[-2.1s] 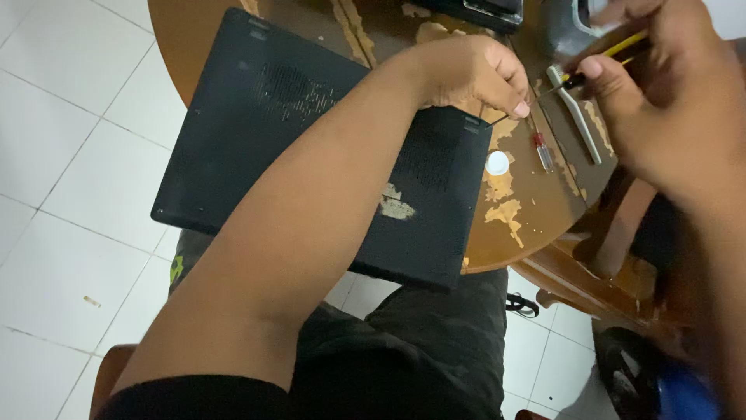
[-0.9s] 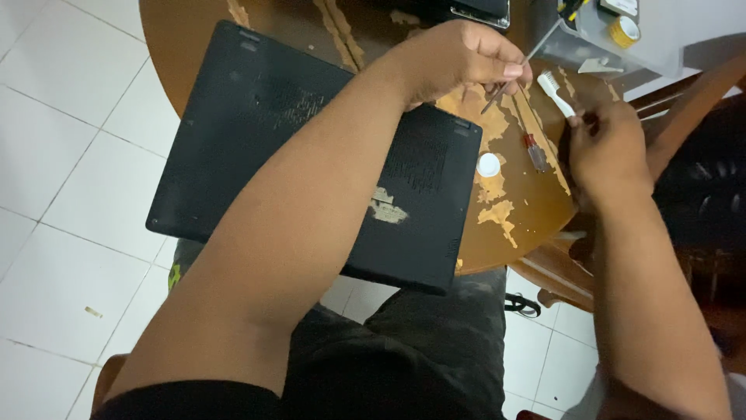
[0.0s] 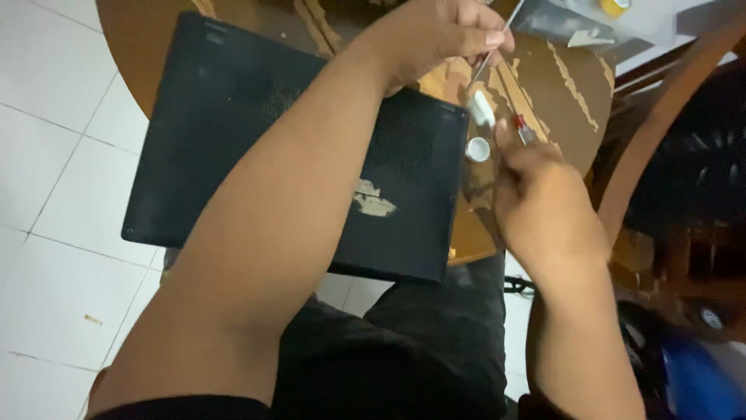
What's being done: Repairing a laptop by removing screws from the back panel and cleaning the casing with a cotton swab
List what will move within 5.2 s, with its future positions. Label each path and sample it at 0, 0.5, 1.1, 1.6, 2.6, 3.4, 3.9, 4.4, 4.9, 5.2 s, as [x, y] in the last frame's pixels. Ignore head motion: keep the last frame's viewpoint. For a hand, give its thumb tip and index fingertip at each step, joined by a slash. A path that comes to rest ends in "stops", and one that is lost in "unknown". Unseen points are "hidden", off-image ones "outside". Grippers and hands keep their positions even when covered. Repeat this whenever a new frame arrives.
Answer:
yellow and black screwdriver: [513, 16] [525, 7] outside outside outside outside outside outside [575, 1] [574, 2]
white toothbrush: [498, 134] [479, 139] [489, 170] [537, 59] hidden hidden hidden [566, 34] stops
left hand: [500, 40]/[509, 50] [510, 42]/[513, 58] [502, 40]/[510, 53] outside/[506, 10] [476, 24]/[482, 8] [477, 21]/[482, 10] [489, 25]/[490, 21] outside outside outside
right hand: [499, 151]/[489, 129] [487, 185]/[467, 150] [502, 230]/[490, 221] [548, 21]/outside outside outside outside outside outside outside

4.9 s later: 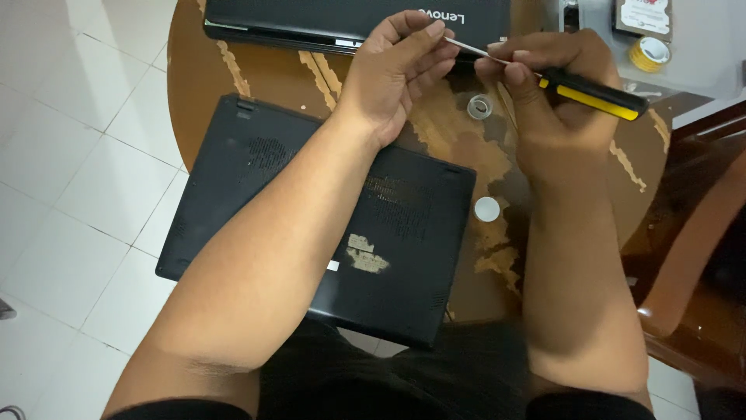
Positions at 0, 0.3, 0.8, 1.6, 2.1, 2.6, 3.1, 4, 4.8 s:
yellow and black screwdriver: [543, 78] [543, 78] [589, 50] [542, 91] [491, 104] [477, 105] [481, 99] [477, 113] [481, 122]
left hand: [433, 30]/[424, 23] [433, 30]/[424, 21] [450, 42]/[450, 24] [444, 48]/[472, 53] [451, 53]/[474, 62] [473, 76]/[494, 73] [474, 88]/[484, 83] [479, 135]/[480, 138] [464, 112]/[490, 122]
right hand: [514, 66]/[525, 64] [518, 65]/[526, 65] [561, 41]/[565, 40] [506, 87]/[525, 80] [465, 110]/[480, 101] [444, 119]/[463, 94] [453, 116]/[485, 126] [512, 86]/[523, 54] [511, 85]/[528, 59]

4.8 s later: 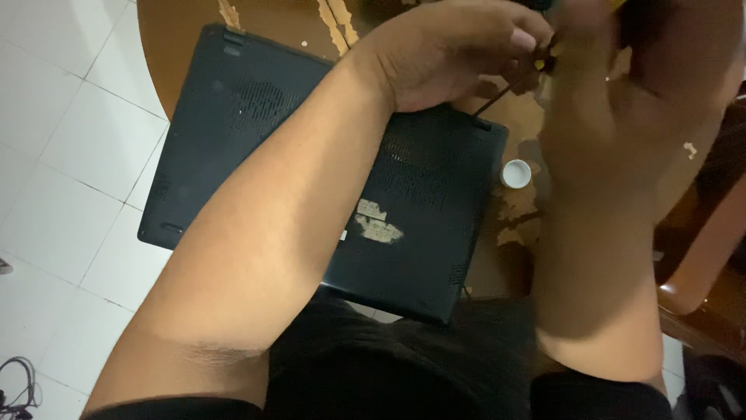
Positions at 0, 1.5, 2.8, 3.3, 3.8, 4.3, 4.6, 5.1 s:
black laptop with worn stickers on its base: [325, 177] [325, 177] [325, 177] [325, 177] [325, 177] [338, 176] [344, 181] [353, 198]
yellow and black screwdriver: [542, 61] [532, 50] [538, 40] [713, 106] [569, 220] [556, 177] stops
white toothbrush: [633, 112] [633, 112] [633, 112] [633, 112] [633, 112] [613, 104] [612, 91] [368, 212]
left hand: [522, 46]/[547, 63] [524, 35]/[543, 45] [532, 23]/[545, 47] [545, 41]/[549, 68] [493, 100]/[512, 75] [164, 204]/[162, 160] [185, 238]/[186, 231] [196, 253]/[222, 245]
right hand: [600, 4]/outside [576, 19]/outside [596, 0]/[593, 32] outside [578, 266]/[584, 267] [631, 104]/[639, 101] [624, 96]/[631, 95] [417, 215]/[384, 199]

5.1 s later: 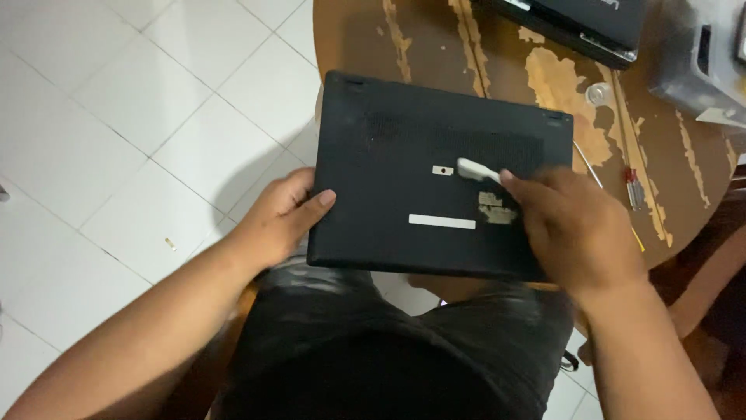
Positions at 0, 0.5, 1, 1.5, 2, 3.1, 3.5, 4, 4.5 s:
black laptop with worn stickers on its base: [443, 181] [438, 177] [440, 173] [437, 174] [437, 173] [437, 179] [427, 186] [418, 186] [465, 182]
yellow and black screwdriver: [601, 188] [601, 188] [601, 188] [601, 188] [601, 188] [601, 188] [601, 188] [603, 205] [601, 200]
white toothbrush: [506, 180] [477, 166] [492, 173] [492, 165] [495, 172] [726, 163] [704, 181] [700, 192] [700, 192]
left hand: [329, 191]/[340, 192] [328, 189]/[298, 207] [329, 190]/[296, 208] [329, 192]/[300, 207] [328, 191]/[296, 210] [320, 180]/[318, 132] [331, 176]/[325, 125] [348, 133]/[337, 79] [629, 79]/[623, 74]
right hand: [525, 196]/[501, 178] [507, 175]/[481, 168] [522, 183]/[494, 172] [512, 178]/[495, 172] [510, 181]/[498, 175] [726, 197]/[730, 172] [724, 208]/[725, 188] [639, 236]/[650, 224] [638, 232]/[649, 228]

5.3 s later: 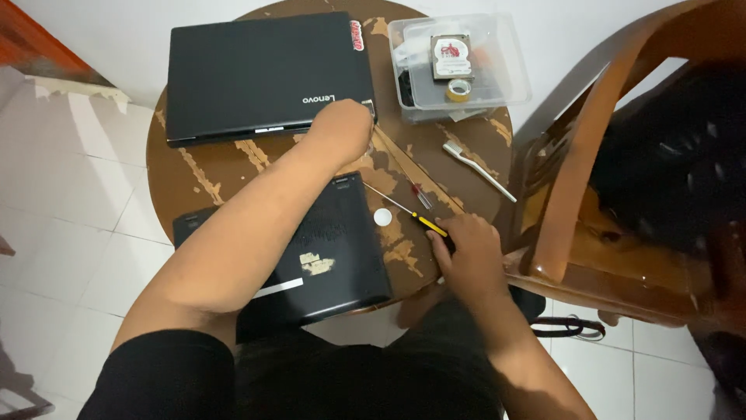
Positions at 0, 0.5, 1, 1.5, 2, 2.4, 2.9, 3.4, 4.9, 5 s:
yellow and black screwdriver: [413, 213] [414, 215] [414, 215] [414, 214] [414, 216] [440, 221] [403, 298] [394, 307] [354, 299] [354, 293]
left hand: [365, 143]/[358, 138] [360, 148]/[354, 141] [362, 145]/[356, 139] [362, 149]/[359, 139] [347, 143]/[351, 140] [240, 212]/[237, 209] [203, 276]/[204, 267] [196, 295]/[211, 291] [211, 299]/[226, 289] [210, 300]/[235, 277]
right hand: [429, 233]/[438, 225] [432, 231]/[438, 224] [431, 232]/[439, 224] [432, 234]/[439, 226] [431, 234]/[439, 226] [460, 235]/[471, 226] [458, 311]/[426, 282] [442, 336]/[410, 294] [371, 312]/[404, 308] [371, 310]/[404, 300]

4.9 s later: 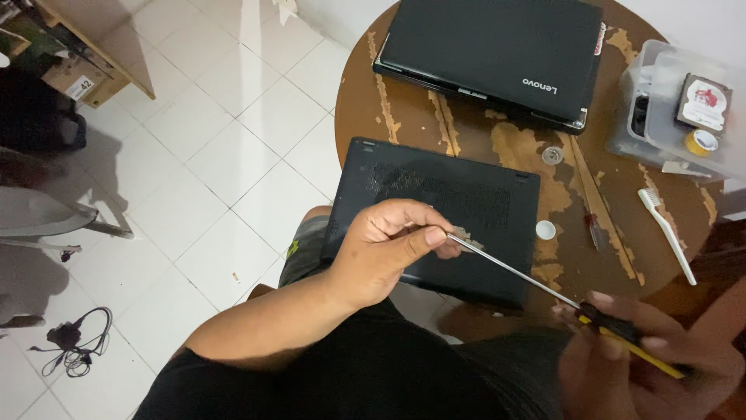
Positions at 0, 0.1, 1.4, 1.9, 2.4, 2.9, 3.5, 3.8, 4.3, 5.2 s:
yellow and black screwdriver: [575, 306] [582, 300] [453, 175] [446, 171] [432, 173] [445, 171] [403, 164] [281, 125] [293, 191] [315, 200]
white toothbrush: [669, 234] [669, 234] [669, 234] [669, 234] [669, 234] [669, 234] [669, 234] [669, 234] [667, 231] [457, 209]
left hand: [442, 235]/[453, 232] [440, 235]/[458, 224] [416, 231]/[416, 185] [437, 197]/[440, 185] [433, 192]/[435, 194] [434, 194]/[424, 204] [419, 173]/[429, 179] [293, 134]/[306, 144] [303, 193]/[301, 212] [336, 218]/[314, 225]
right hand: [604, 329]/[662, 346] [614, 329]/[668, 340] [463, 175]/[468, 155] [435, 173]/[473, 150] [456, 166]/[433, 136] [434, 176]/[458, 157] [510, 170]/[525, 135] [641, 246]/[659, 237] [669, 240]/[681, 243] [475, 213]/[454, 202]

